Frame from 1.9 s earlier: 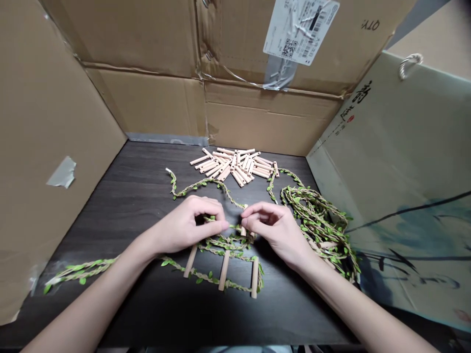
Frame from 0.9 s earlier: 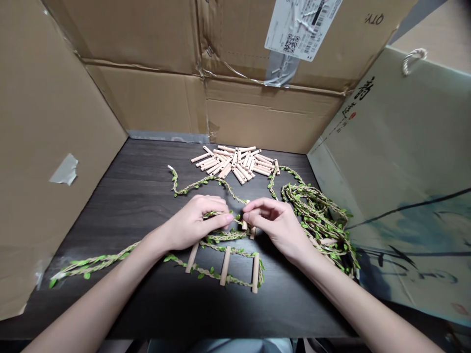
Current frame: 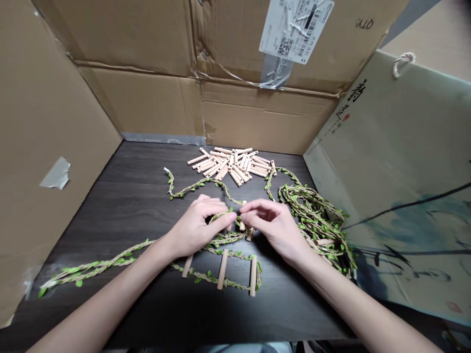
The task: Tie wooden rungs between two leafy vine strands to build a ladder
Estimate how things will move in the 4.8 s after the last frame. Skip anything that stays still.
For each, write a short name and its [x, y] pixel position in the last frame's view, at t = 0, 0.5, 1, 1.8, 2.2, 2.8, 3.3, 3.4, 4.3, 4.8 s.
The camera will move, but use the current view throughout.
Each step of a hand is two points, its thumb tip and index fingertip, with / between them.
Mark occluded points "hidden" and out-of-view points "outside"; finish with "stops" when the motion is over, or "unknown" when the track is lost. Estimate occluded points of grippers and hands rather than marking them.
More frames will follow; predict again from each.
left hand: [237, 215]/[228, 235] [226, 209]/[227, 205] [231, 218]/[222, 229] [233, 218]/[229, 225] [232, 218]/[229, 223] [233, 217]/[229, 224] [230, 216]/[229, 223] [227, 213]/[227, 219] [229, 220]/[225, 226] [230, 222]/[232, 224]

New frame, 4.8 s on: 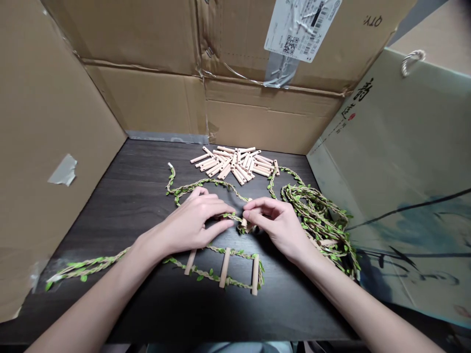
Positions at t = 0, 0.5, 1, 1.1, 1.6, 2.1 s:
leafy vine ladder with two wooden rungs: [243, 223] [243, 222] [241, 223] [238, 223] [231, 215] [233, 218]
left hand: [233, 220]/[234, 223] [235, 222]/[234, 227] [234, 225]/[232, 233] [231, 221]/[227, 230] [217, 209]/[230, 200] [228, 225]/[228, 209]
right hand: [241, 215]/[244, 213] [242, 215]/[245, 212] [242, 217]/[243, 214] [239, 218]/[238, 214] [240, 234]/[242, 205] [248, 239]/[244, 206]

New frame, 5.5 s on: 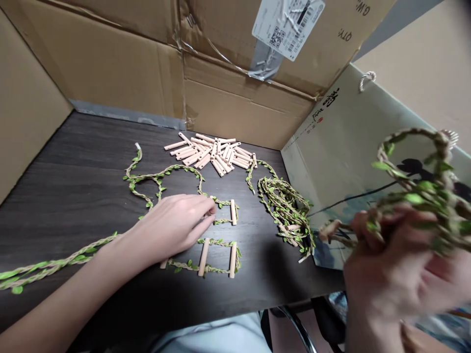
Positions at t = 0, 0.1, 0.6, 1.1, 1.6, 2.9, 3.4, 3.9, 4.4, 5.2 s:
leafy vine ladder with two wooden rungs: [219, 210] [218, 210] [213, 210] [209, 216] [208, 216] [209, 213] [209, 211] [209, 212] [215, 210] [218, 210]
bundle of leafy vine with wooden rungs: [412, 201] [343, 175] [290, 205] stops
left hand: [211, 215]/[207, 220] [210, 211]/[208, 213] [202, 202]/[205, 198] [206, 202]/[207, 203] [206, 202]/[200, 208] [202, 199]/[199, 205] [200, 220]/[194, 224] [197, 222]/[190, 225] [212, 222]/[211, 213] [215, 220]/[215, 220]
right hand: [406, 223]/[371, 212] [336, 190]/[323, 194] [264, 227]/[235, 200] [217, 208]/[216, 207] [219, 208]/[217, 208] [202, 230]/[207, 188] [203, 228]/[208, 190] [203, 228]/[207, 192] [231, 226]/[224, 205] [225, 222]/[225, 223]

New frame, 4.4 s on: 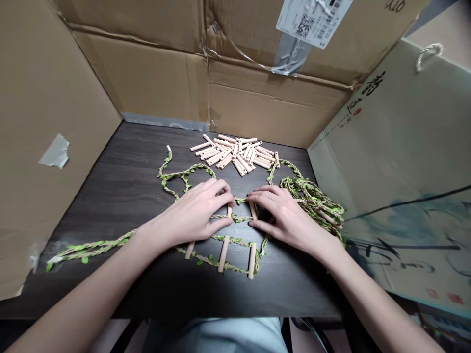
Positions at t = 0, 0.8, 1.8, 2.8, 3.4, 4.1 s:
leafy vine ladder with two wooden rungs: [235, 209] [239, 209] [241, 209] [240, 208] [233, 208] [232, 218]
left hand: [232, 220]/[232, 211] [235, 218]/[235, 218] [235, 219]/[236, 218] [234, 217]/[232, 221] [226, 199]/[230, 195] [231, 205]/[225, 209]
right hand: [251, 226]/[244, 204] [245, 221]/[245, 222] [243, 224]/[242, 219] [245, 223]/[243, 218] [249, 226]/[248, 191] [243, 214]/[241, 212]

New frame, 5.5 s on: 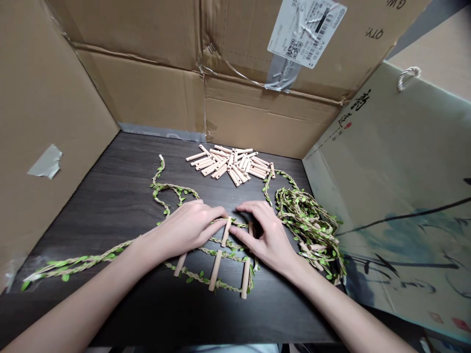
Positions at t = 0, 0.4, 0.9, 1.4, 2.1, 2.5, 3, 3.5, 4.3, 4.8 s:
left hand: [227, 220]/[225, 223] [225, 220]/[221, 224] [223, 218]/[222, 219] [217, 239]/[215, 239] [219, 238]/[215, 242] [221, 237]/[212, 244] [220, 236]/[212, 242] [219, 236]/[219, 237] [218, 235]/[216, 240] [214, 239]/[212, 247]
right hand: [231, 231]/[234, 212] [220, 250]/[224, 214] [223, 251]/[229, 213] [248, 243]/[253, 234] [233, 246]/[235, 245] [236, 243]/[239, 243] [237, 242]/[240, 244] [237, 247]/[237, 245] [252, 242]/[247, 229] [252, 245]/[250, 233]

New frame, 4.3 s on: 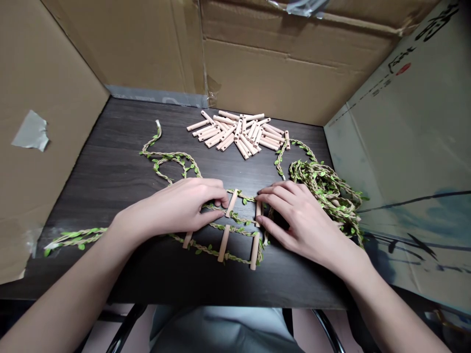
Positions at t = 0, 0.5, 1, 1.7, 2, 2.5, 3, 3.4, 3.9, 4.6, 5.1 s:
leafy vine ladder with two wooden rungs: [236, 206] [236, 210] [237, 210] [237, 210] [237, 211] [237, 211] [236, 211] [244, 214] [242, 214] stops
left hand: [223, 210]/[222, 215] [219, 213]/[218, 222] [219, 213]/[220, 221] [219, 216]/[215, 223] [217, 217]/[216, 222] [228, 199]/[236, 199] [227, 195]/[232, 197] [224, 217]/[242, 226] [225, 217]/[235, 221] [225, 242]/[234, 217] [226, 240]/[232, 218]
right hand: [260, 218]/[256, 204] [260, 220]/[258, 208] [259, 220]/[260, 207] [258, 220]/[259, 206] [258, 219]/[259, 205] [256, 215]/[258, 203] [254, 217]/[256, 206] [256, 234]/[257, 206] [257, 278]/[254, 192] [250, 282]/[246, 200] [253, 271]/[247, 199]

